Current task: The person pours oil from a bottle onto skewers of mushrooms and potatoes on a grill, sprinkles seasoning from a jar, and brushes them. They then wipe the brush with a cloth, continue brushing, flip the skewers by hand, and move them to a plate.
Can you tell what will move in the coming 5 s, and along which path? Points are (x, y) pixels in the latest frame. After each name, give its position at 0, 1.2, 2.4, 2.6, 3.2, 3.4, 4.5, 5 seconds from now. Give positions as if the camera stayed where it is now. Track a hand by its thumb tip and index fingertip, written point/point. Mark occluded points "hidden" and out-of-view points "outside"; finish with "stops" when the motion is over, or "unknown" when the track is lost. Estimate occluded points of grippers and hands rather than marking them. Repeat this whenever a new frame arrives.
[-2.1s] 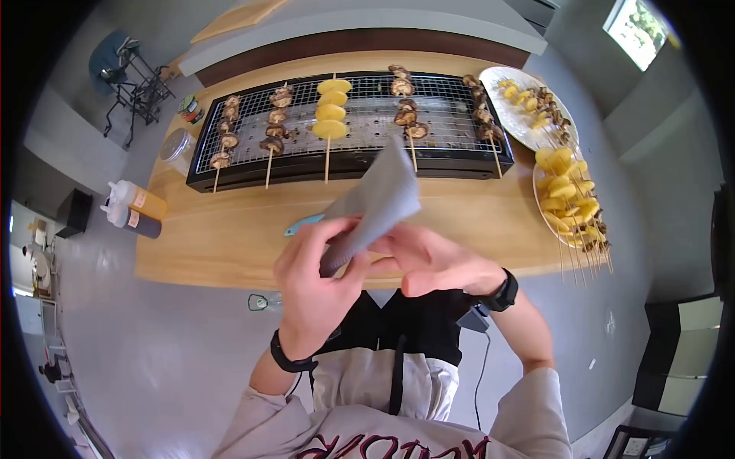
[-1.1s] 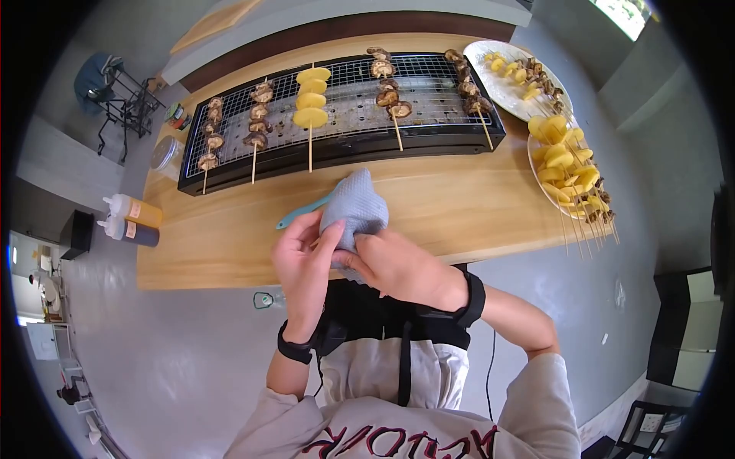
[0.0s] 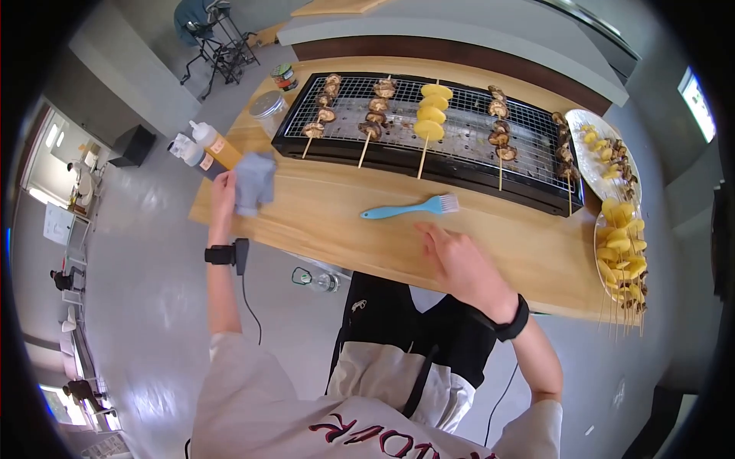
light blue basting brush: (411, 209) (395, 204) (303, 80) (299, 87) (323, 73) (332, 51) (324, 65) (339, 48)
left hand: (234, 172)/(234, 173) (297, 133)/(310, 164) (302, 136)/(300, 160) (301, 138)/(297, 162) (306, 141)/(298, 166) (303, 142)/(293, 167) (302, 143)/(294, 170) (301, 145)/(298, 175)
right hand: (432, 250)/(427, 236) (411, 202)/(403, 186) (308, 71)/(307, 63) (306, 79)/(307, 72) (329, 55)/(330, 51) (339, 42)/(338, 36) (335, 50)/(334, 48) (350, 49)/(344, 42)

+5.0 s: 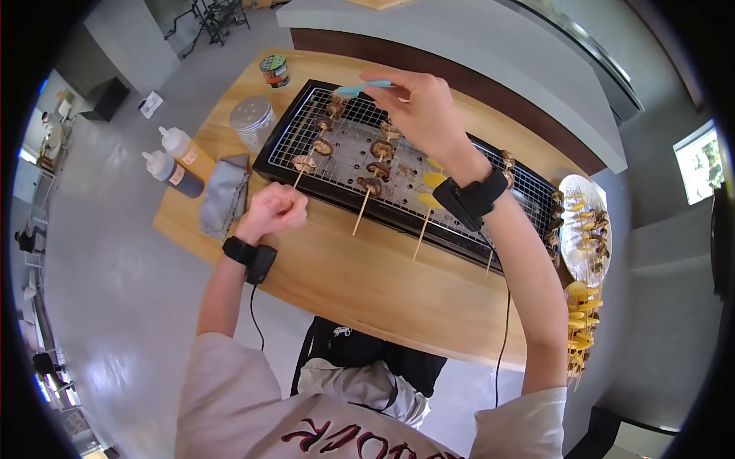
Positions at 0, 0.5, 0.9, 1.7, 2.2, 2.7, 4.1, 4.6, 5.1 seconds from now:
light blue basting brush: (361, 87) (344, 130) (343, 110) (324, 135) (343, 108) (337, 108) (345, 92) (333, 121) (455, 125)
left hand: (289, 186)/(283, 219) (298, 187)/(282, 212) (294, 184)/(278, 207) (294, 190)/(280, 208) (293, 191)/(281, 209) (289, 183)/(285, 208) (293, 182)/(280, 204) (297, 184)/(284, 205) (303, 204)/(299, 240)
right hand: (374, 91)/(368, 77) (361, 131)/(356, 118) (369, 93)/(363, 87) (340, 136)/(332, 122) (359, 109)/(353, 94) (348, 113)/(343, 96) (363, 71)/(364, 63) (343, 118)/(342, 106) (485, 120)/(483, 107)

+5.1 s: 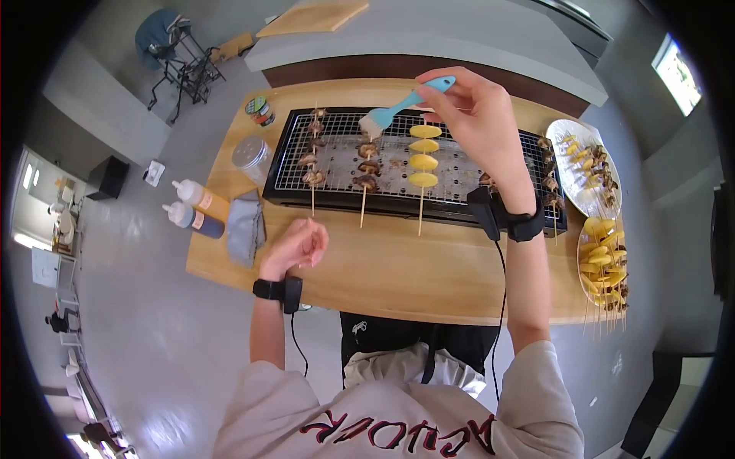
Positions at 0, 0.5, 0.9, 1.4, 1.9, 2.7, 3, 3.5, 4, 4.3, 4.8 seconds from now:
light blue basting brush: (404, 104) (419, 96) (392, 114) (394, 113) (394, 115) (396, 144) (393, 149) (398, 111) (397, 138) (409, 107) (405, 106)
left hand: (312, 214)/(317, 247) (365, 188)/(366, 225) (350, 195)/(353, 224) (361, 198)/(357, 226) (362, 199)/(357, 227) unknown
right hand: (425, 91)/(422, 82) (431, 101)/(427, 89) (402, 117)/(396, 109) (404, 110)/(399, 101) (403, 112)/(400, 106) (404, 132)/(405, 122) (404, 135)/(401, 126) (408, 110)/(401, 98) (408, 119)/(405, 112) (421, 94)/(418, 88) (421, 93)/(418, 86)

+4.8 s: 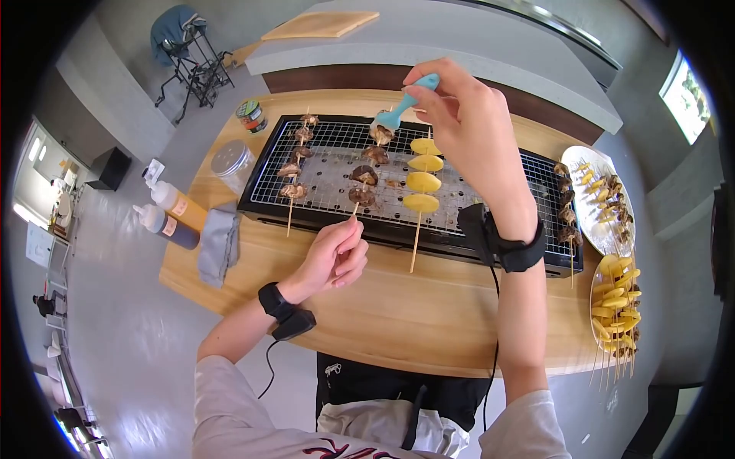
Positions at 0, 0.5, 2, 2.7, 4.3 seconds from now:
light blue basting brush: (404, 104) (387, 139) (486, 167) (495, 107) (469, 156)
potato slice skewer: (424, 181) (424, 181) (442, 178) (438, 175) (425, 171)
left hand: (349, 214)/(339, 251) (346, 214)/(336, 250) (419, 243)/(435, 254) (413, 240)/(431, 252) (406, 232)/(430, 244)
right hand: (426, 89)/(422, 81) (407, 122)/(398, 112) (507, 149)/(500, 132) (514, 101)/(508, 89) (491, 144)/(482, 129)

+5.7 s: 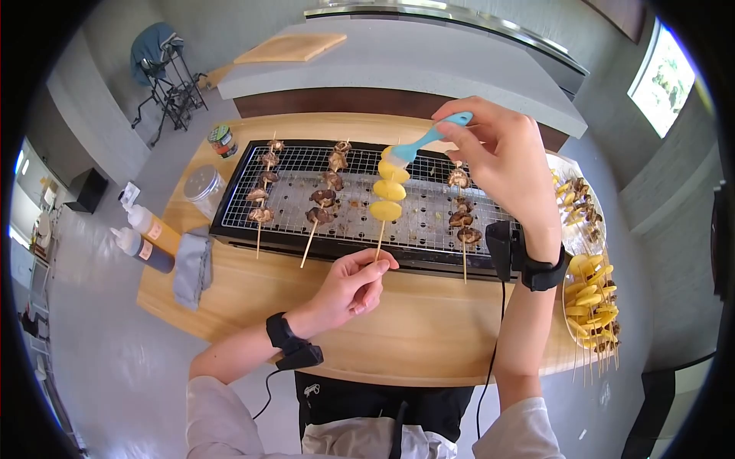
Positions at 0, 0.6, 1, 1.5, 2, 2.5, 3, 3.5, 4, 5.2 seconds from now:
light blue basting brush: (426, 139) (412, 163) (401, 186) (418, 169) (424, 122) (415, 171) (458, 147) (525, 139) (516, 148) (499, 149)
potato slice skewer: (389, 189) (392, 189) (388, 185) (386, 184) (394, 185) (396, 186) (398, 188) (404, 192) stops
left hand: (383, 263)/(394, 270) (385, 263)/(394, 271) (385, 262)/(394, 272) (377, 256)/(392, 265) (379, 256)/(399, 258) (382, 257)/(398, 259) (379, 258)/(398, 263) (434, 320)/(444, 324) (428, 257)/(443, 277) (413, 261)/(416, 289)
right hand: (450, 129)/(444, 120) (437, 156)/(430, 146) (425, 179)/(418, 168) (443, 158)/(438, 148) (445, 122)/(441, 112) (444, 164)/(434, 153) (487, 139)/(481, 128) (537, 147)/(533, 132) (533, 152)/(521, 141) (516, 147)/(506, 136)

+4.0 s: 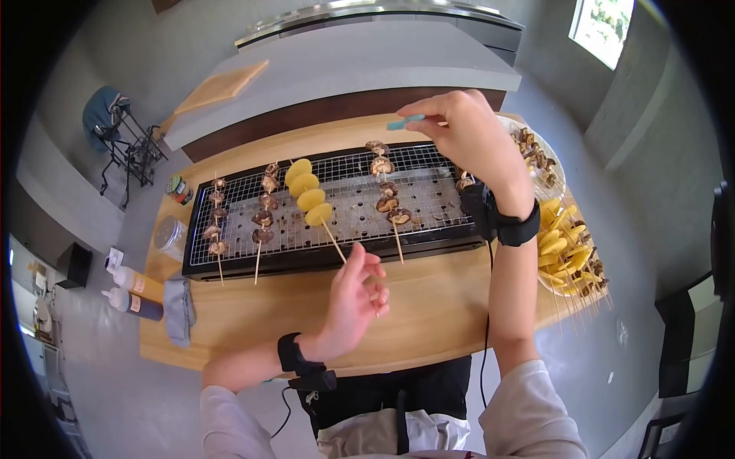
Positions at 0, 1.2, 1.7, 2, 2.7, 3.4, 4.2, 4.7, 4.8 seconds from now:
light blue basting brush: (404, 122) (391, 128) (388, 129) (390, 138) (400, 170) (391, 114) (358, 177) (375, 187) (377, 187)
mushroom skewer: (387, 189) (387, 189) (387, 189) (384, 189) (380, 189) (369, 192) stops
left hand: (353, 248)/(377, 262) (342, 254)/(352, 279) (387, 255)/(393, 278) (384, 241)/(392, 265) (379, 246)/(390, 269) (385, 249)/(396, 268) stops
right hand: (423, 119)/(408, 113) (407, 121)/(395, 113) (405, 119)/(394, 113) (396, 128)/(394, 118) (418, 153)/(416, 147) (408, 103)/(401, 95) (376, 158)/(366, 157) (396, 164)/(386, 169) (398, 164)/(387, 169)

